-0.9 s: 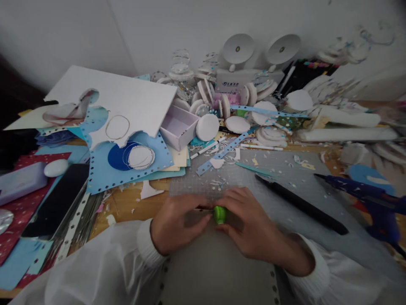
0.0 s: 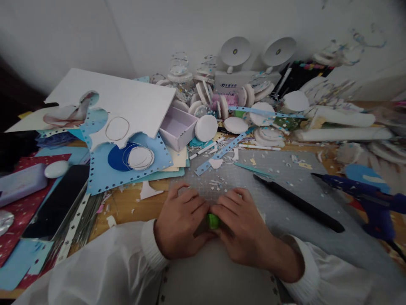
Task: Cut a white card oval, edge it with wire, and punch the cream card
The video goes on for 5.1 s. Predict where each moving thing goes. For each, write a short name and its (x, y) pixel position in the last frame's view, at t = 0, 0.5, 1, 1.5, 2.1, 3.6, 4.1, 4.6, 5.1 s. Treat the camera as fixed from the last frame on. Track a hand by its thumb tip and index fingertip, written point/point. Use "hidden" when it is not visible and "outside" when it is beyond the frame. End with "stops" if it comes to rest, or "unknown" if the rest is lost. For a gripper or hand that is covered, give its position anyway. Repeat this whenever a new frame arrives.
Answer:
green craft punch: (213, 221) (213, 211) (218, 208) (216, 214) (214, 217) (219, 194) (214, 205) (213, 217) (219, 227)
cream card with punched border: (217, 271) (216, 259) (215, 257) (215, 258) (215, 261) (219, 255) (224, 257) (220, 257) (226, 265)
teal tweezers: (253, 169) (253, 169) (253, 169) (253, 169) (253, 169) (253, 169) (253, 169) (252, 169) (267, 168)
left hand: (219, 231)/(211, 213) (217, 228)/(211, 198) (204, 207)/(206, 208) (216, 227)/(212, 202) (216, 222)/(214, 208) (203, 204)/(203, 210) (210, 208)/(208, 197) (212, 228)/(213, 209) (218, 240)/(221, 219)
right hand: (217, 224)/(213, 221) (212, 217)/(210, 208) (214, 218)/(211, 204) (215, 213)/(216, 216) (216, 213)/(216, 214) (218, 199)/(217, 194) (212, 210)/(211, 201) (252, 168)/(251, 163) (263, 173)/(268, 165)

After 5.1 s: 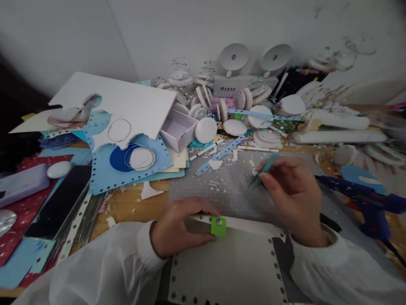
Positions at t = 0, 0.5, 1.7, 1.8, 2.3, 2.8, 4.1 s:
teal tweezers: (265, 169) (239, 200) (241, 206) (241, 209) (252, 200) (243, 208) (254, 230)
left hand: (217, 238)/(221, 218) (216, 236)/(218, 215) (219, 232)/(218, 217) (218, 232)/(218, 218) (220, 229)/(220, 215) (220, 229)/(217, 214) (218, 227)/(218, 212)
right hand: (261, 173)/(265, 166) (232, 209)/(233, 204) (227, 213)/(229, 216) (226, 215)/(228, 218) (237, 208)/(240, 207) (228, 213)/(229, 216) (240, 225)/(231, 230)

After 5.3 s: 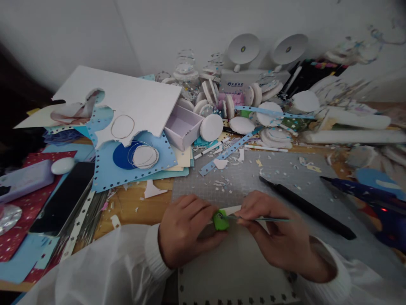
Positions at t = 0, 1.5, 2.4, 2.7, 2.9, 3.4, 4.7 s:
green craft punch: (221, 220) (221, 225) (219, 222) (230, 238) (233, 253) (227, 211) (232, 212)
cream card with punched border: (233, 261) (239, 262) (238, 274) (237, 279) (234, 289) (235, 263) (216, 262)
teal tweezers: (261, 219) (259, 185) (248, 173) stops
left hand: (225, 229)/(221, 212) (224, 232)/(223, 216) (228, 233)/(220, 219) (188, 189)/(212, 208) (194, 197)/(208, 213) (210, 219)/(221, 202) (205, 205)/(214, 205)
right hand: (242, 218)/(244, 225) (248, 190)/(248, 186) (229, 234)/(217, 216) (230, 244)/(221, 228) (233, 264)/(220, 243) (224, 222)/(221, 207) (226, 230)/(224, 209)

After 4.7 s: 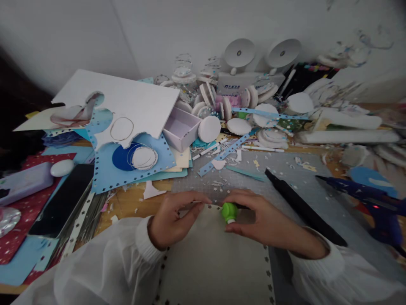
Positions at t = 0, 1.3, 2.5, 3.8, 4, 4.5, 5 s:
green craft punch: (230, 212) (224, 212) (222, 217) (218, 202) (225, 197) (236, 187) (238, 181)
cream card with punched border: (214, 260) (220, 284) (227, 284) (214, 255) (213, 254) (213, 254) (209, 261)
left hand: (203, 204)/(212, 205) (215, 229)/(222, 206) (229, 230)/(215, 213) (197, 203)/(204, 204) (197, 202)/(203, 204) (196, 205)/(199, 209) (205, 212)/(194, 217)
right hand: (224, 229)/(222, 209) (219, 223)/(223, 215) (223, 221)/(222, 219) (218, 212)/(216, 197) (222, 207)/(222, 192) (243, 185)/(227, 189) (245, 180)/(229, 176)

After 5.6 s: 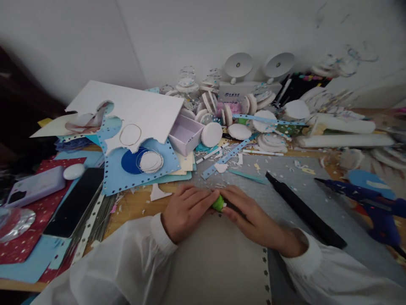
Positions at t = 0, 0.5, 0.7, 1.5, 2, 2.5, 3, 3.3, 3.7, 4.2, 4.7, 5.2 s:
green craft punch: (218, 202) (229, 195) (229, 192) (256, 184) (224, 202) (216, 206) (218, 213) (216, 213) (218, 216) (219, 216) (217, 208) (215, 205)
teal tweezers: (248, 177) (248, 177) (248, 177) (248, 177) (248, 177) (247, 175) (256, 173) (265, 197) (269, 227) (265, 234) (257, 190) (247, 188)
left hand: (214, 208)/(223, 194) (222, 226)/(215, 205) (221, 225)/(213, 207) (215, 212)/(211, 209) (224, 217)/(223, 204) (217, 215)/(216, 202) (216, 219)/(219, 206) (213, 219)/(216, 209) (213, 219)/(213, 216) (213, 219)/(213, 216) (214, 215)/(214, 205) (214, 213)/(213, 203)
right hand: (223, 211)/(211, 194) (228, 200)/(231, 188) (227, 199)/(231, 191) (257, 170)/(245, 185) (232, 212)/(220, 190) (247, 183)/(240, 171) (254, 177)/(255, 172) (260, 197)/(269, 193) (250, 223)/(263, 240) (244, 230)/(247, 237) (249, 193)/(251, 191) (240, 191)/(241, 186)

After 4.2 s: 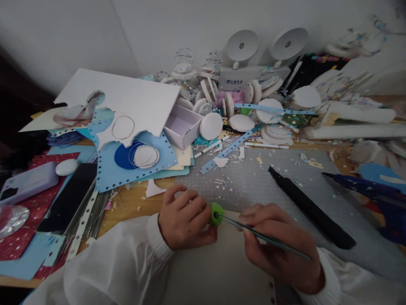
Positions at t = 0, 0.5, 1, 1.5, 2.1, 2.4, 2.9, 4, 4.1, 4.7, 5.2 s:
green craft punch: (217, 214) (214, 206) (212, 203) (215, 207) (215, 207) (212, 212) (208, 222) (212, 217) (209, 221) (218, 214) (226, 211)
teal tweezers: (266, 238) (259, 187) (248, 184) (271, 185) (257, 205) (259, 204) (245, 205) (252, 200) (275, 190) (250, 173) (253, 174)
left hand: (211, 218)/(210, 214) (212, 214)/(211, 203) (212, 212)/(211, 201) (212, 214)/(214, 200) (213, 215)/(215, 200) (211, 220)/(212, 205) (211, 227)/(208, 217) (214, 225)/(213, 212) (210, 227)/(212, 215) (217, 225)/(219, 202) (219, 215)/(224, 198)
right hand: (244, 231)/(246, 240) (250, 190)/(252, 188) (240, 188)/(241, 182) (265, 187)/(272, 184) (252, 208)/(260, 206) (253, 207)/(263, 206) (242, 207)/(251, 208) (251, 203)/(256, 197) (264, 194)/(270, 190) (259, 173)/(256, 163) (222, 220)/(218, 203)

